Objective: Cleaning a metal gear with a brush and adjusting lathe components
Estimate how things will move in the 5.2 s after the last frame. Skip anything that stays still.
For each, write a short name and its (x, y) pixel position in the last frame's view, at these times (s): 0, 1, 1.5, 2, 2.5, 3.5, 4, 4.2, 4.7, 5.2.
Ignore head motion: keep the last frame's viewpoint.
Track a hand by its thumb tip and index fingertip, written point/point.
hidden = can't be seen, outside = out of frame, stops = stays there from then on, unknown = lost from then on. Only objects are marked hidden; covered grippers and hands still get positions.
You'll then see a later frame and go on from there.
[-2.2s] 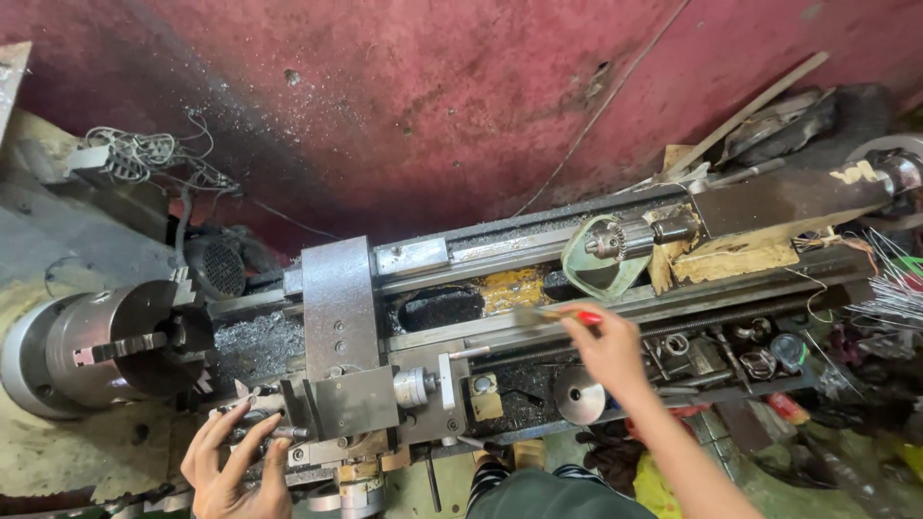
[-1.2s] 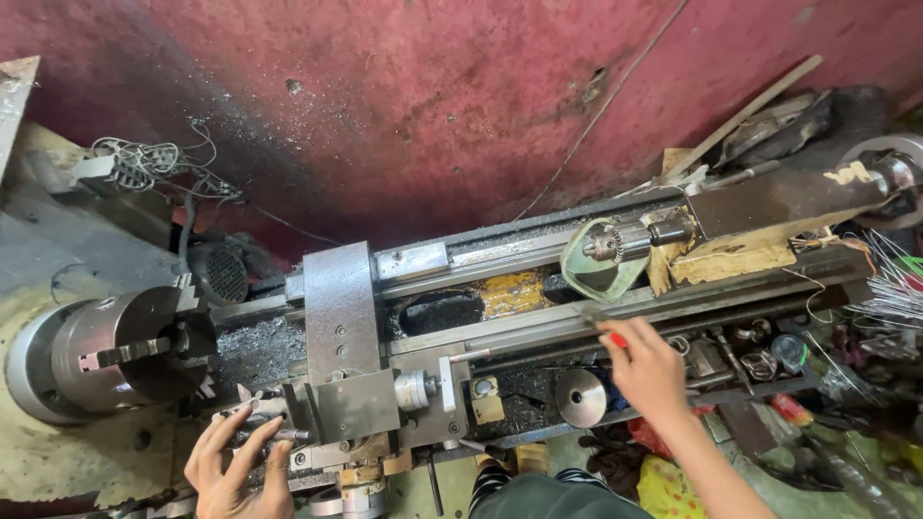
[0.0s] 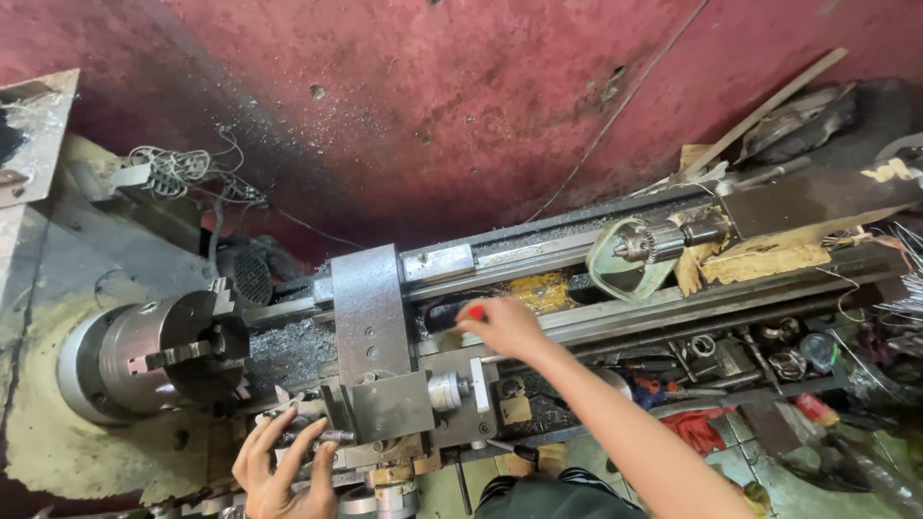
paintbrush with red-tipped handle: (461, 326) (597, 324) (604, 333) (539, 341) (625, 326) (612, 328) (606, 338) (568, 340) (548, 344) (643, 332)
right hand: (457, 322)/(457, 322) (606, 323)/(600, 320) (603, 346)/(600, 329) (546, 344)/(539, 337) (629, 333)/(625, 322) (619, 337)/(614, 325) (602, 352)/(603, 336) (570, 355)/(568, 337) (556, 353)/(550, 342) (655, 341)/(650, 329)

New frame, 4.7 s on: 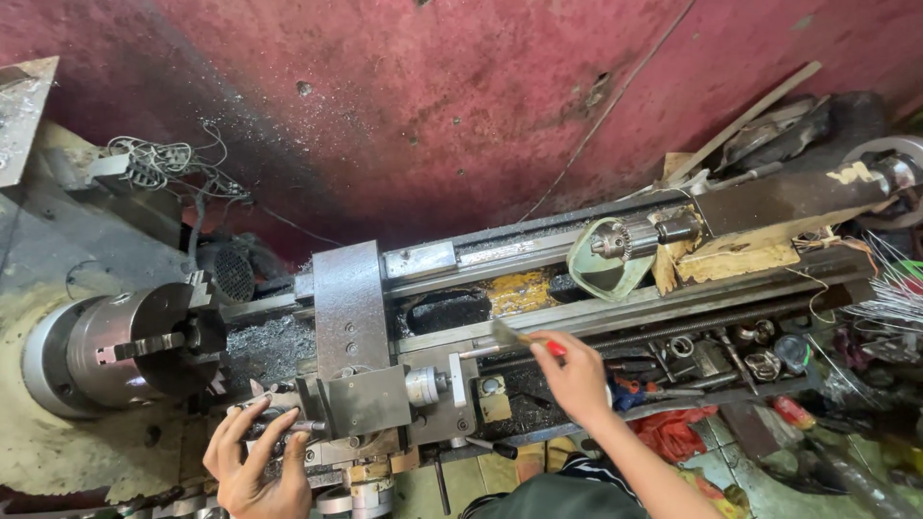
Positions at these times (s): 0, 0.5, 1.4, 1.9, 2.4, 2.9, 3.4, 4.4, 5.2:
paintbrush with red-tipped handle: (526, 340) (619, 328) (764, 227) (739, 224) (734, 235) (745, 282) (711, 306) (747, 288) (689, 316)
right hand: (534, 349)/(529, 338) (630, 337)/(626, 325) (774, 232)/(768, 229) (743, 231)/(740, 223) (739, 243)/(737, 232) (758, 292)/(756, 283) (717, 311)/(716, 306) (742, 291)/(744, 283) (686, 321)/(685, 307)

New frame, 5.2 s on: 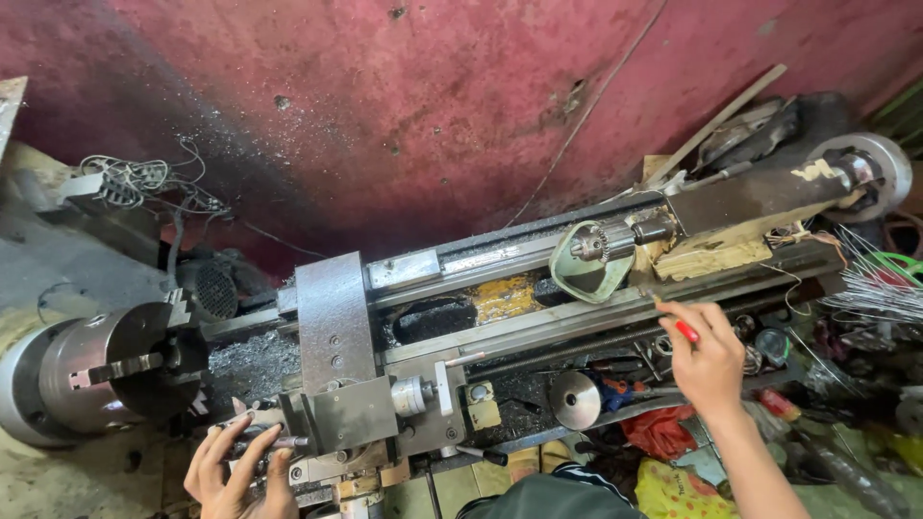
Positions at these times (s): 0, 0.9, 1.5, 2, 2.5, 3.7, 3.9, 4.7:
paintbrush with red-tipped handle: (669, 314) (720, 295) (719, 299) (699, 307) (687, 304) (697, 305) (750, 295) (684, 306)
right hand: (666, 320)/(664, 305) (732, 298)/(729, 294) (738, 299)/(739, 295) (717, 309)/(716, 301) (705, 303)/(699, 299) (712, 304)/(711, 301) (772, 299)/(772, 297) (705, 309)/(702, 306)

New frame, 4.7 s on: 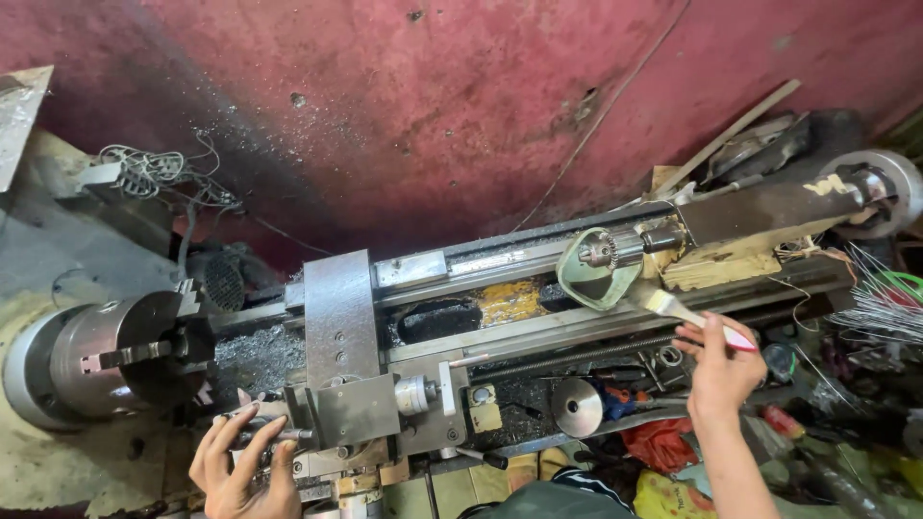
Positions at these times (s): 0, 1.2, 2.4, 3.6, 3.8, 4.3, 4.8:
paintbrush with red-tipped handle: (689, 316) (695, 260) (663, 207) (681, 228) (707, 259) (674, 268) (692, 267)
right hand: (710, 319)/(708, 316) (702, 268)/(704, 262) (672, 204)/(671, 202) (684, 230)/(684, 226) (715, 260)/(714, 257) (675, 280)/(678, 274) (698, 281)/(703, 272)

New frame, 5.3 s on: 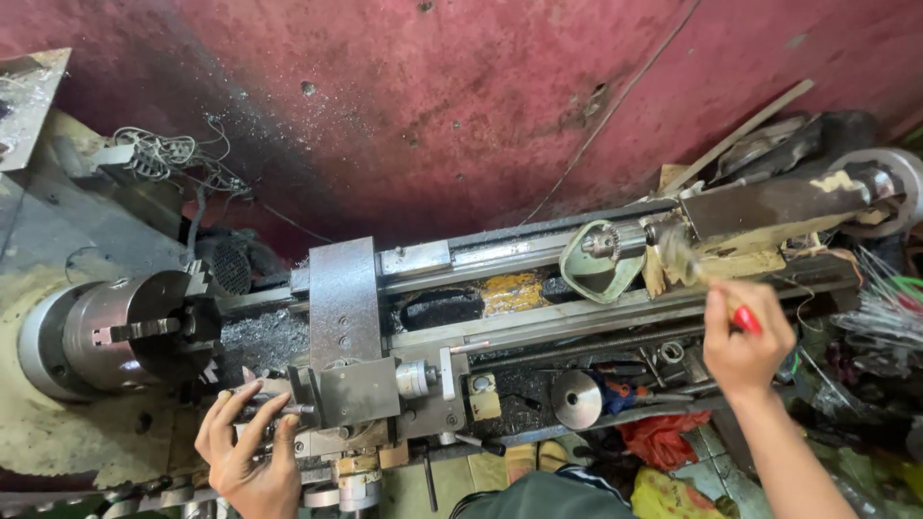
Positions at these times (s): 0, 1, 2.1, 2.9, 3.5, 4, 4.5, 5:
paintbrush with red-tipped handle: (708, 283) (700, 261) (680, 285) (659, 290) (665, 289) (716, 246) (624, 304) (725, 289)
right hand: (718, 288)/(718, 294) (703, 265)/(704, 263) (694, 291)/(695, 286) (665, 301)/(668, 296) (675, 293)/(672, 291) (732, 239)/(728, 242) (625, 314)/(625, 303) (743, 296)/(742, 289)

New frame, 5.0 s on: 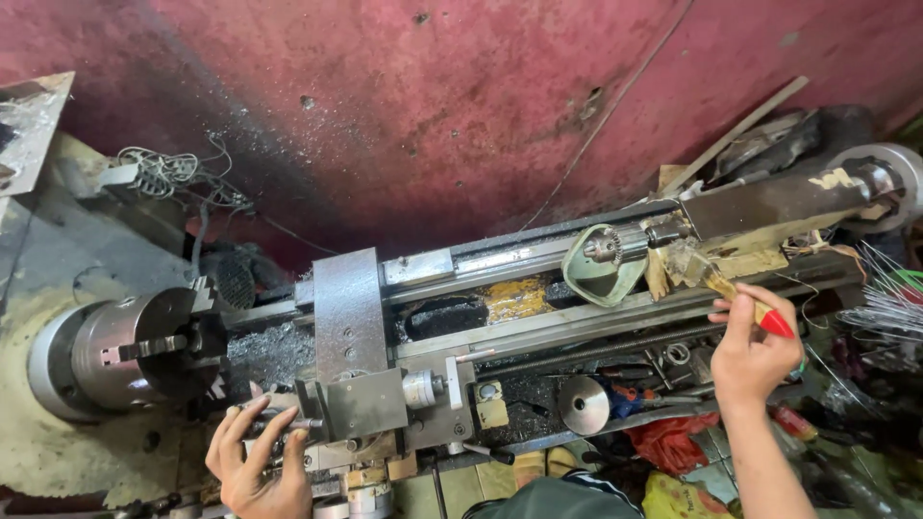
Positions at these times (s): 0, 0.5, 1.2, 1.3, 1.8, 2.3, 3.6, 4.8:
paintbrush with red-tipped handle: (728, 290) (617, 327) (667, 302) (646, 324) (712, 290) (646, 296) (715, 254) (630, 190)
right hand: (747, 296)/(745, 289) (620, 342)/(622, 332) (665, 317)/(670, 314) (645, 334)/(648, 324) (721, 294)/(724, 288) (655, 304)/(651, 300) (732, 250)/(727, 247) (634, 174)/(639, 179)

